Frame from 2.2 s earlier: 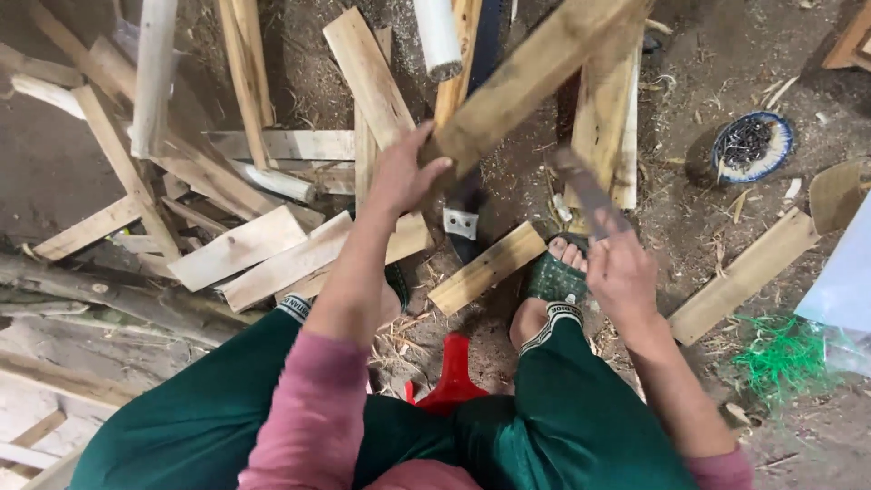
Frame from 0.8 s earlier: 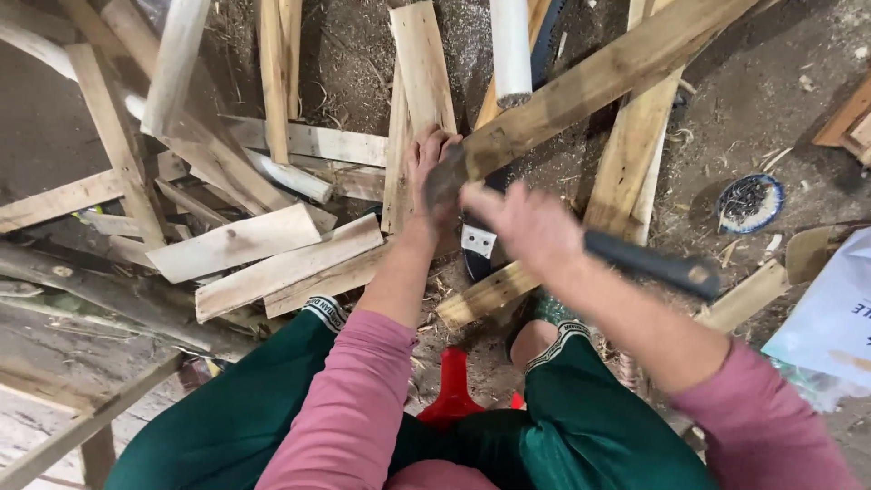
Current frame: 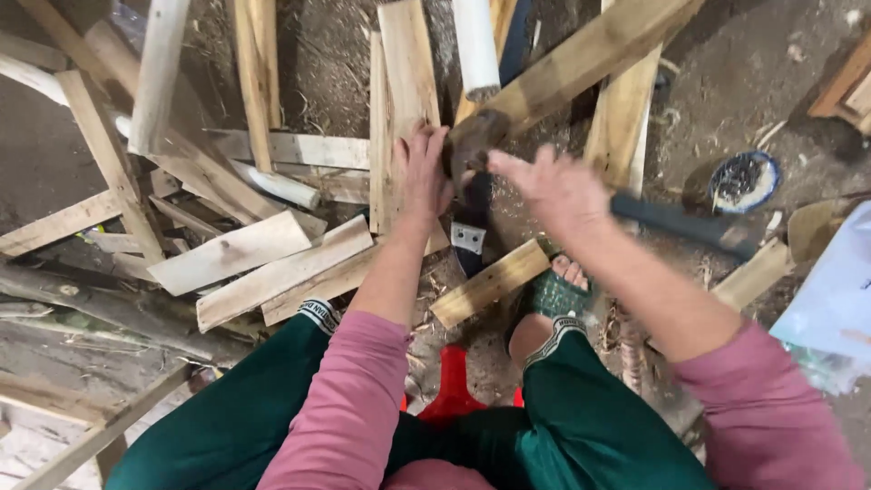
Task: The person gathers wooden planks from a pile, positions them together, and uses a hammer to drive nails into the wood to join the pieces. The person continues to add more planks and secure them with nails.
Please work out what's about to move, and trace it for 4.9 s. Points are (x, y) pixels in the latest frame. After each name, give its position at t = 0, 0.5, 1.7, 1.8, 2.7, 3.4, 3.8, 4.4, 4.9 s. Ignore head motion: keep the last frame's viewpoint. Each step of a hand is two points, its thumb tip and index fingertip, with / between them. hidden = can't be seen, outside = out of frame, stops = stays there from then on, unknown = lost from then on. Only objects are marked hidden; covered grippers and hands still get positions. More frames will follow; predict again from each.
claw hammer with black grip: (585, 197) (581, 217) (586, 200) (565, 231) (597, 238) (601, 238) (598, 245) (610, 211) (580, 220)
long brown wooden plank: (585, 61) (581, 63) (578, 67) (578, 71) (573, 83) (573, 84) (574, 88) (613, 109) (615, 109)
left hand: (466, 183)/(445, 130) (470, 183)/(447, 130) (474, 175)/(448, 128) (466, 176)/(448, 130) (466, 173)/(464, 113) (466, 187)/(460, 128) (464, 194)/(458, 130) (512, 231)/(497, 176) (529, 221)/(503, 170)
right hand: (529, 180)/(478, 158) (530, 189)/(486, 159) (545, 181)/(502, 158) (507, 189)/(477, 170) (545, 215)/(517, 207) (526, 214)/(544, 230) (540, 225)/(528, 211) (594, 229)/(615, 180) (571, 237)/(575, 208)

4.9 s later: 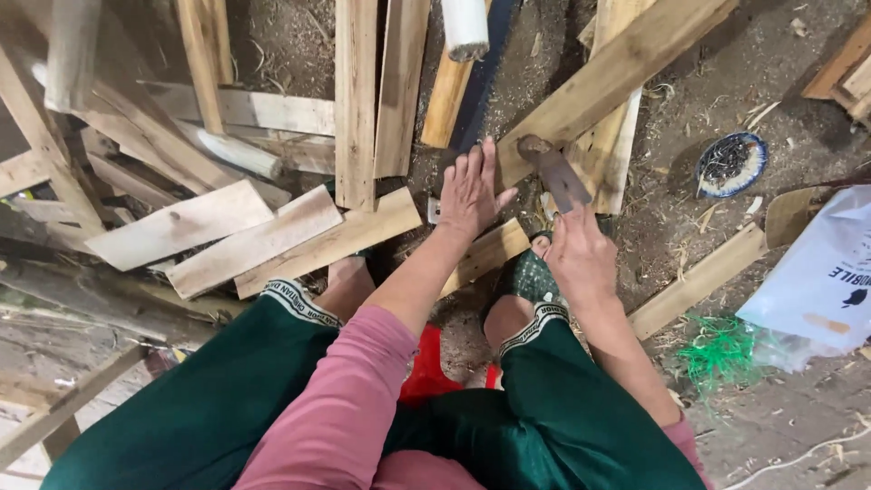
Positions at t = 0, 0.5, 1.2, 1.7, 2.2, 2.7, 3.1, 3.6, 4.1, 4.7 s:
claw hammer with black grip: (569, 197) (542, 191) (569, 257) (552, 217) (563, 228) (547, 193) (552, 182) (636, 227) (596, 219) (595, 237)
long brown wooden plank: (612, 75) (613, 75) (610, 84) (611, 85) (615, 79) (622, 77) (618, 78) (603, 91) stops
left hand: (514, 194)/(487, 138) (514, 198)/(489, 142) (502, 199)/(485, 150) (509, 202)/(487, 148) (499, 204)/(483, 153) (503, 200)/(484, 150) (508, 200)/(486, 150) (538, 146)/(527, 124) (516, 201)/(503, 145) (523, 200)/(506, 142)
right hand: (558, 216)/(564, 185) (543, 214)/(549, 192) (544, 238)/(520, 210) (549, 234)/(561, 200) (551, 219)/(537, 179) (548, 205)/(543, 179) (554, 199)/(554, 166) (629, 230)/(660, 192) (582, 248)/(587, 229) (573, 263)/(569, 258)

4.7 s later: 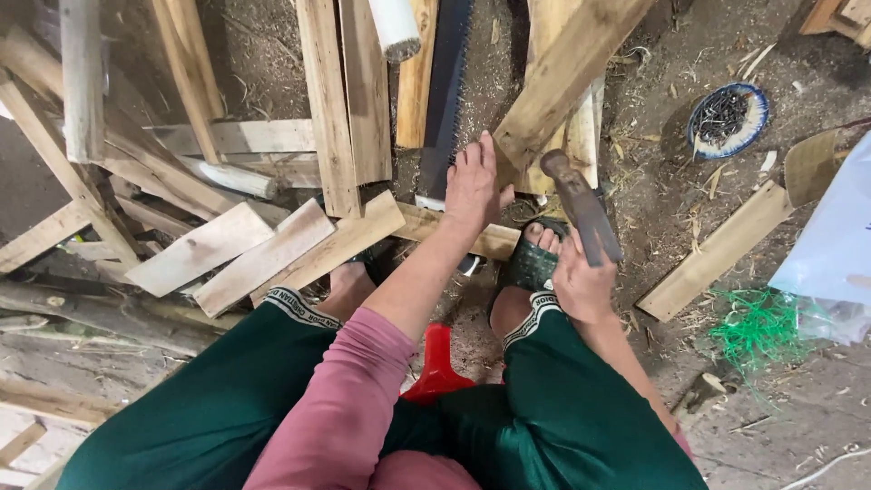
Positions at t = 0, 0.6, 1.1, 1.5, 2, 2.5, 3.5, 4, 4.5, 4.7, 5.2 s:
claw hammer with black grip: (585, 220) (563, 219) (593, 263) (588, 221) (648, 263) (575, 204) (578, 242) (585, 251) (606, 232) (611, 232) (595, 257)
long brown wooden plank: (569, 75) (561, 78) (561, 79) (560, 74) (568, 107) (560, 96) (631, 42) outside (615, 9) (589, 38) (579, 48)
left hand: (511, 191)/(484, 136) (501, 200)/(477, 140) (477, 181)/(477, 139) (500, 203)/(476, 142) (513, 217)/(520, 208) (505, 198)/(484, 183) (485, 235)/(485, 197) (586, 82)/(632, 57) (576, 84)/(630, 36) (572, 86)/(624, 35) (590, 233)/(602, 216)
right hand: (565, 250)/(561, 244) (557, 243)/(559, 223) (544, 241)/(533, 223) (592, 235)/(585, 212) (639, 248)/(633, 225) (559, 192)/(567, 157) (575, 264)/(572, 211) (583, 306)/(593, 251) (604, 283)/(610, 226) (601, 274)/(606, 214) (611, 347)/(603, 289)

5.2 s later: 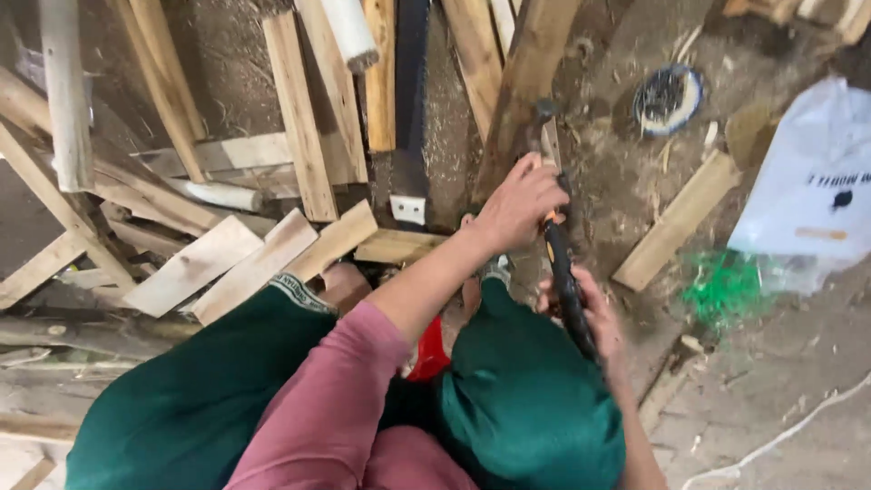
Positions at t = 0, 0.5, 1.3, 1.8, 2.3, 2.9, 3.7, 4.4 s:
claw hammer with black grip: (559, 238) (553, 232) (598, 79) (525, 98) (542, 223) (513, 225) (544, 184) (518, 230)
left hand: (554, 218)/(562, 201) (567, 208)/(546, 209) (611, 108)/(596, 123) (600, 93)/(576, 120) (562, 208)/(553, 195) (453, 204)/(460, 188) (534, 183)/(536, 176) (538, 217)/(531, 214)
right hand: (580, 316)/(569, 266) (539, 295)/(548, 291) (557, 202)/(558, 175) (666, 136)/(657, 133) (540, 250)/(535, 211) (510, 260)/(517, 227) (554, 235)/(542, 213) (549, 281)/(524, 257)

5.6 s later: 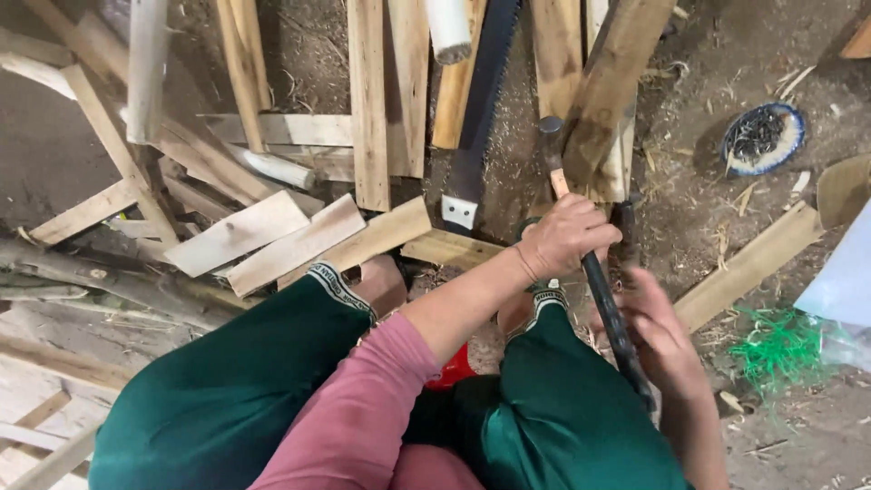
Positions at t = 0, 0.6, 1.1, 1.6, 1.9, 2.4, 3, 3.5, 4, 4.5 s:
claw hammer with black grip: (588, 259) (597, 196) (615, 63) (531, 103) (557, 119) (531, 119) (688, 351) (703, 402) hidden hidden
long brown wooden plank: (615, 75) (615, 75) (615, 75) (615, 75) (615, 75) (615, 75) (615, 75) (626, 18) outside outside
left hand: (619, 244)/(605, 242) (615, 181)/(610, 198) (655, 91)/(664, 93) (631, 119)/(635, 117) (644, 119)/(646, 120) (616, 123)/(615, 122) (662, 321)/(723, 322) (570, 174)/(549, 138) (567, 126)/(558, 78) (398, 165)/(404, 112)
right hand: (638, 319)/(633, 266) (627, 197)/(613, 208) (675, 166)/(689, 138) (676, 188)/(667, 182) (646, 197)/(647, 170) (637, 214)/(629, 214) (656, 230)/(622, 223) (719, 372)/(715, 371) (772, 398)/(772, 365) (631, 133)/(654, 98)

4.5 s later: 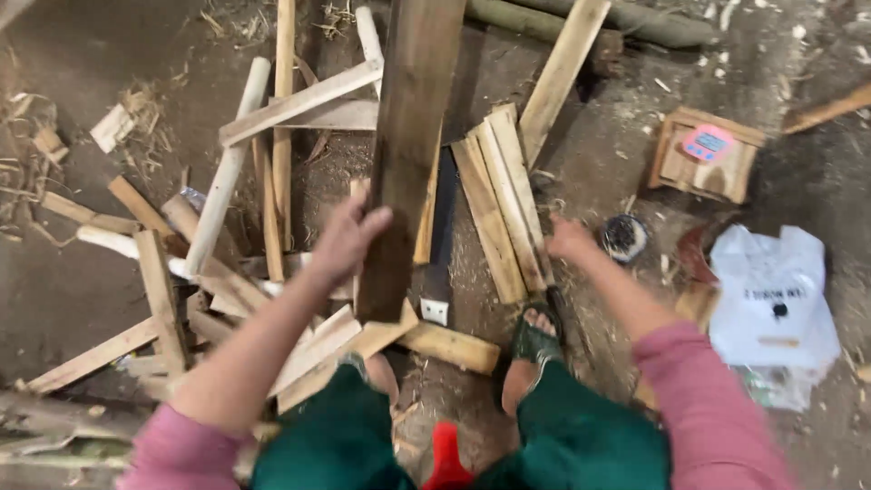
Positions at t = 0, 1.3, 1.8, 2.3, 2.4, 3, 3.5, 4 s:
long brown wooden plank: (412, 122) (469, 161) (480, 173) (464, 186) (459, 187) (458, 209) (449, 188) (440, 184)
pale wooden plank with white edge: (506, 204) (492, 227) (499, 218) (494, 223) (490, 239) (495, 235) (484, 235) (483, 234)
left hand: (397, 224)/(399, 204) (448, 248)/(452, 232) (461, 244)/(459, 236) (447, 238)/(447, 226) (441, 240)/(435, 228) (461, 252)/(461, 232) (437, 332)/(446, 315) (436, 323)/(442, 316)
right hand: (541, 241)/(550, 221) (477, 243)/(492, 242) (487, 247)/(491, 232) (473, 246)/(479, 235) (496, 256)/(496, 242) (484, 252)/(495, 239) (476, 258)/(494, 239) (466, 258)/(490, 237)

